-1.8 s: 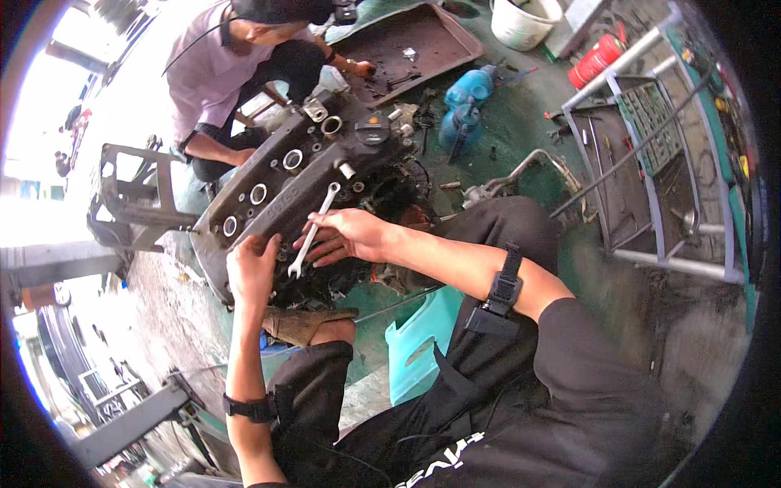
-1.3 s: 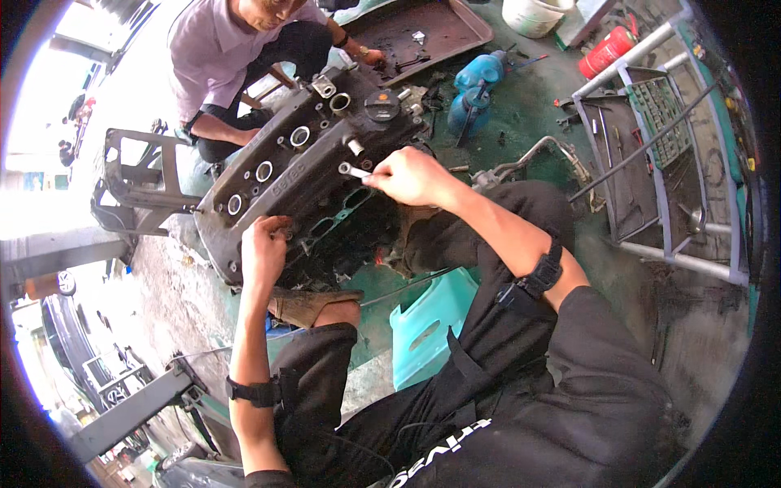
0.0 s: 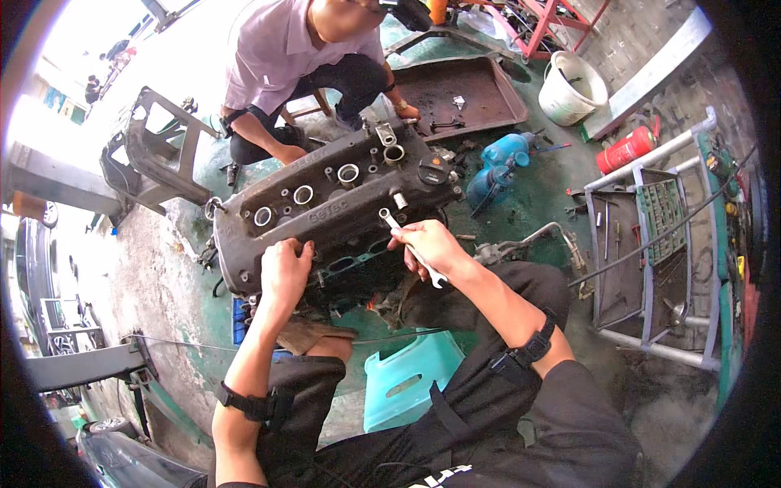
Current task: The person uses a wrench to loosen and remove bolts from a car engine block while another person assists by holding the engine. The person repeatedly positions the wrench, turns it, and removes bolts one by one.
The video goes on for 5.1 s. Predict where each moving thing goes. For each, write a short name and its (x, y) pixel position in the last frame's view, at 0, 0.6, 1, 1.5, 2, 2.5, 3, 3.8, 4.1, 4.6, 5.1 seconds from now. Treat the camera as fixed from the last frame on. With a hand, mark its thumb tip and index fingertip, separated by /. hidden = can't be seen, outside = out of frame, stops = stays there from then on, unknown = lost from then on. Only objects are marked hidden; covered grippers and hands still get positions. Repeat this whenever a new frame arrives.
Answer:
silver combination wrench: (412, 248) (345, 243) (404, 235) (392, 237) (389, 251) (389, 253) (397, 248) (414, 227) (418, 216) (420, 209) (363, 224)
left hand: (312, 244)/(299, 251) (305, 245)/(289, 256) (308, 247)/(302, 237) (303, 238)/(288, 251) (297, 246)/(297, 241) (303, 242)/(291, 256) (303, 252)/(301, 240) (314, 244)/(308, 247) (315, 240)/(308, 242) stops
right hand: (396, 230)/(393, 249) (351, 222)/(333, 239) (397, 239)/(408, 245) (392, 237)/(401, 243) (389, 251)/(395, 254) (389, 257)/(395, 258) (394, 251)/(399, 249) (413, 228)/(417, 226) (415, 218)/(420, 214) (416, 210)/(438, 217) (369, 206)/(344, 219)

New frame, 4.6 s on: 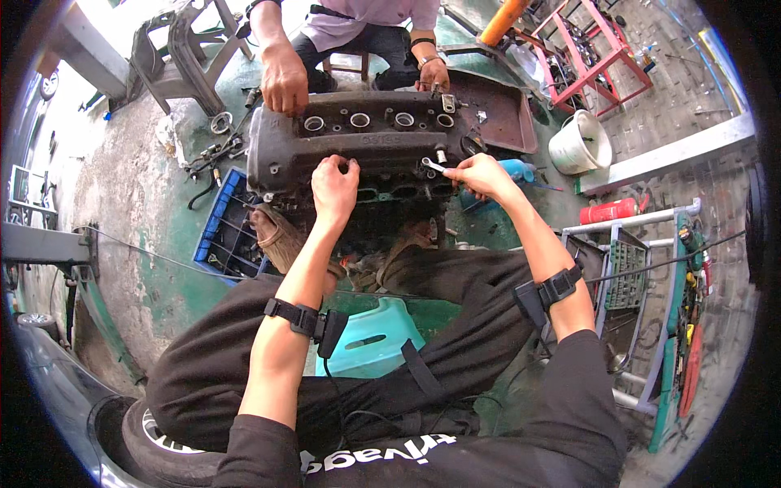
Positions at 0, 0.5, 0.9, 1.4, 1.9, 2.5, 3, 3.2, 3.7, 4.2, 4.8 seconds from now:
silver combination wrench: (449, 173) (395, 169) (413, 191) (364, 166) (459, 176) (444, 191) (391, 159) (396, 192) (455, 172) (447, 187) (401, 172)
left hand: (353, 161)/(344, 165) (354, 161)/(343, 163) (354, 161)/(344, 167) (352, 169)/(346, 166) (352, 165)/(349, 159) (353, 174)/(345, 172) stops
right hand: (447, 172)/(460, 186) (406, 155)/(380, 158) (419, 179)/(403, 189) (371, 159)/(349, 162) (463, 179)/(463, 186) (435, 186)/(438, 205) (398, 148)/(372, 149) (401, 195)/(389, 218) (453, 173)/(461, 182) (439, 179)/(445, 203) (411, 156)/(388, 166)

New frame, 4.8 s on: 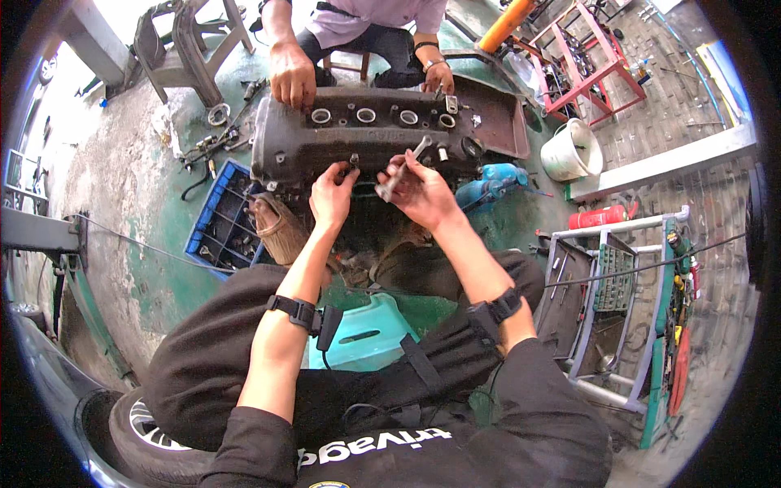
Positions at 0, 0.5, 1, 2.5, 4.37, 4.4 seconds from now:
silver combination wrench: (405, 167) (455, 170) (447, 185) (455, 169) stops
right hand: (415, 152)/(393, 160) (454, 171)/(463, 181) (440, 179)/(446, 199) (456, 171)/(461, 186) (460, 174)/(465, 176) (461, 173)/(465, 174)

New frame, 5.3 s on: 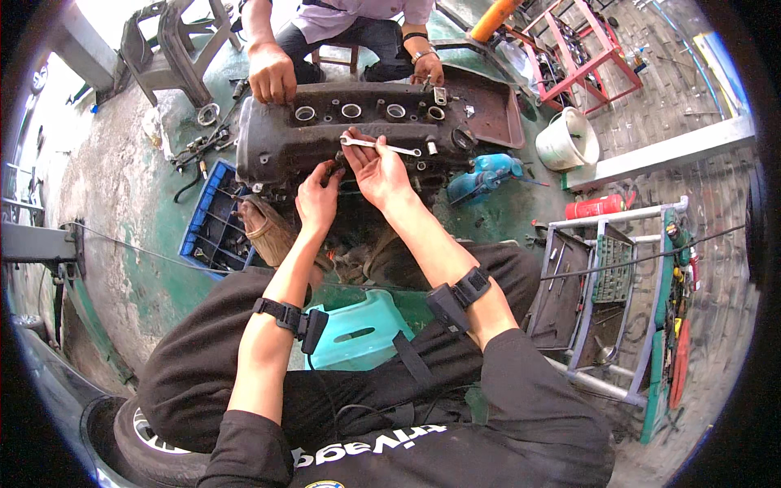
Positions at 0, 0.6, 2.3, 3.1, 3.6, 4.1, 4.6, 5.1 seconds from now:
silver combination wrench: (381, 146) (444, 165) (443, 163) (380, 172) (413, 167) (437, 168) (430, 186) (428, 166)
left hand: (339, 171)/(330, 162) (341, 172)/(329, 163) (337, 173)/(330, 163) (335, 173)/(328, 162) (335, 175)/(326, 164) (333, 178)/(326, 164) (341, 178)/(334, 162) (363, 152)/(350, 166)
right hand: (383, 136)/(356, 132) (445, 167)/(451, 178) (440, 166)/(452, 178) (384, 159)/(362, 170) (410, 168)/(408, 186) (439, 171)/(442, 170) (422, 174)/(421, 193) (426, 148)/(418, 159)

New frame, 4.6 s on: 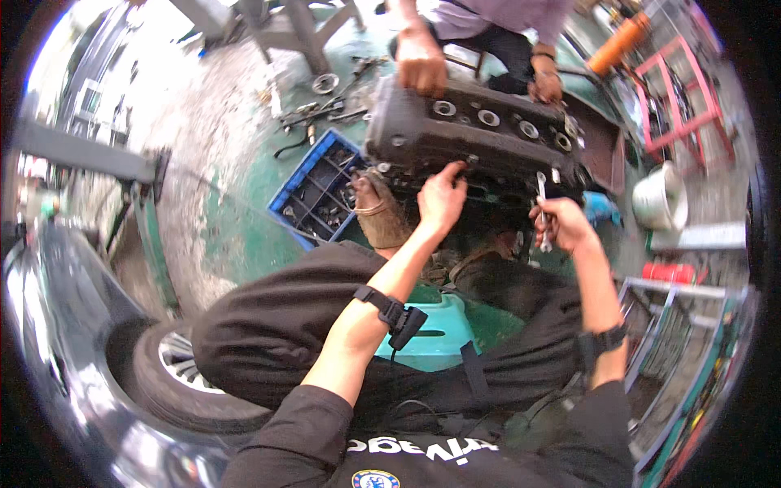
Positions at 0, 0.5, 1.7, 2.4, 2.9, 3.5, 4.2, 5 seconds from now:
silver combination wrench: (543, 211) (549, 191) (552, 208) (550, 197) (550, 198) (549, 216) (520, 194) (547, 205)
left hand: (462, 179)/(458, 163) (492, 161)/(474, 170) (479, 167)/(463, 158) (468, 153)/(453, 152) (465, 156)/(451, 157) (471, 157)/(460, 163) stops
right hand: (539, 197)/(533, 215) (551, 174)/(542, 182) (550, 208)/(550, 217) (551, 202)/(549, 207) (550, 201)/(547, 207) (543, 205)/(539, 220) (525, 201)/(518, 203) (545, 204)/(542, 218)

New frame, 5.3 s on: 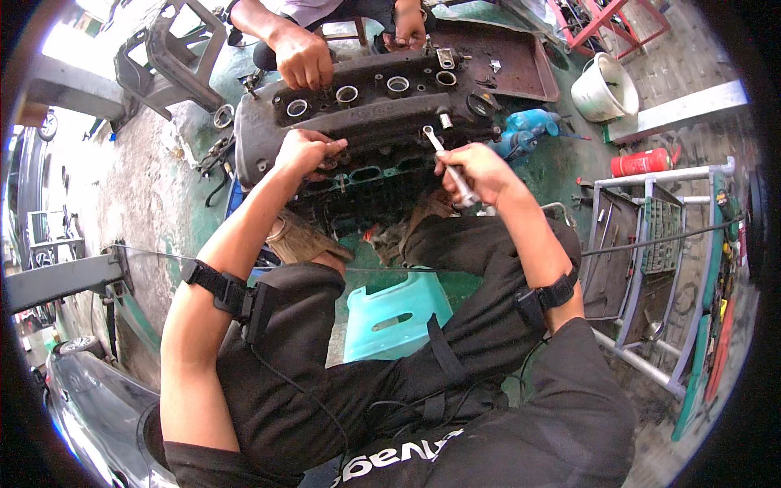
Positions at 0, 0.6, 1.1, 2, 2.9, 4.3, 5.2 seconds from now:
silver combination wrench: (449, 163) (402, 157) (386, 188) (469, 146) (397, 155) (399, 160) (388, 143)
right hand: (440, 152)/(439, 173) (405, 151)/(387, 158) (395, 207)/(387, 218) (475, 146)/(472, 155) (397, 149)/(380, 160) (397, 155)/(379, 166) (381, 135)/(352, 143)

